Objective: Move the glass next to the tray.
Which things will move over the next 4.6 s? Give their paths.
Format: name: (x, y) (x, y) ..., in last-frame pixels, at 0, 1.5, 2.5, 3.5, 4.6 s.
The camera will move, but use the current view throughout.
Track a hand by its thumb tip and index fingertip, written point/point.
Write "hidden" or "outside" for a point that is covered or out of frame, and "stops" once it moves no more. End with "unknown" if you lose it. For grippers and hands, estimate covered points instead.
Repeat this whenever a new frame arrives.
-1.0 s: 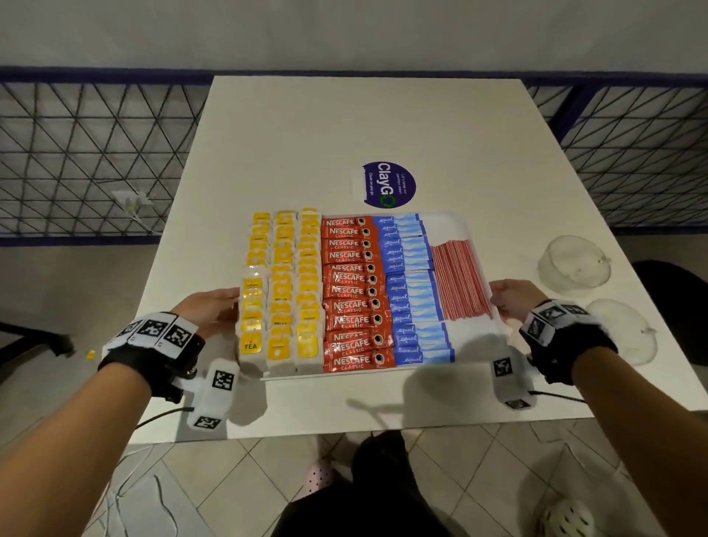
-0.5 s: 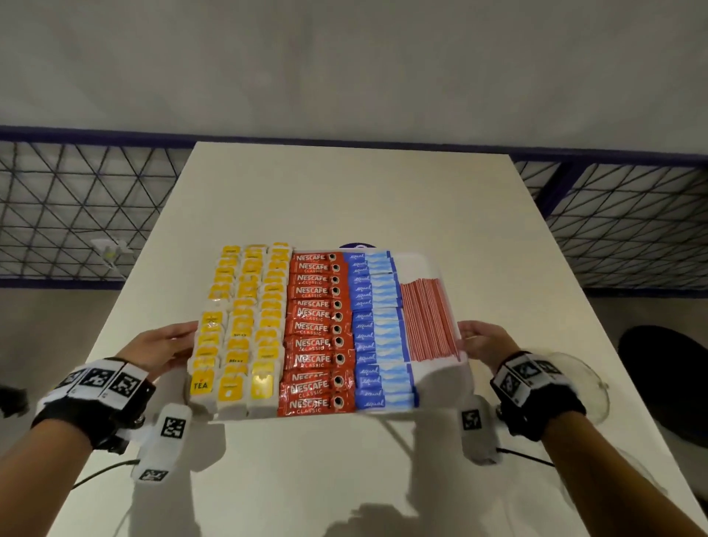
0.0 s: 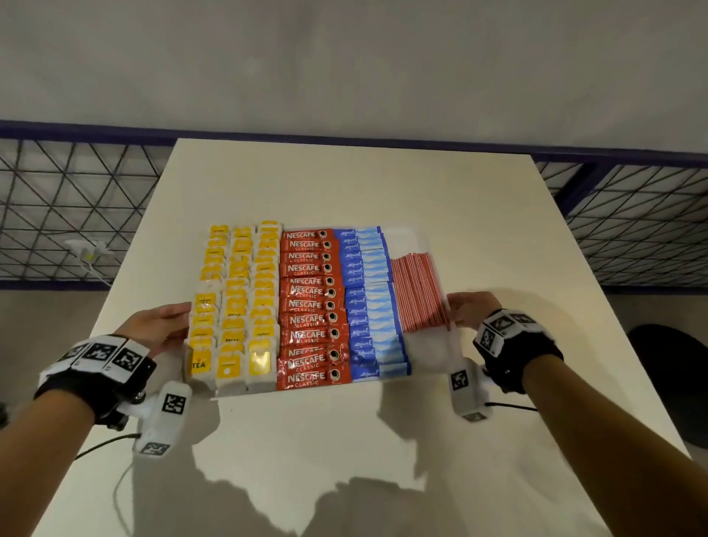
white tray of tea bags, sachets and stirrers: (317, 307) (314, 284) stops
clear glass cup: (622, 455) (622, 455) (597, 403) (489, 233) (499, 233)
clear glass cup: outside outside (646, 520) (498, 291) (494, 296)
left hand: (191, 316)/(196, 305) (424, 424)/(423, 393) (585, 436)/(553, 353) (476, 258)/(445, 210) (466, 276)/(465, 288)
right hand: (454, 318)/(443, 307) (604, 408)/(603, 371) outside/(624, 478) (494, 315)/(499, 253) (528, 302)/(517, 291)

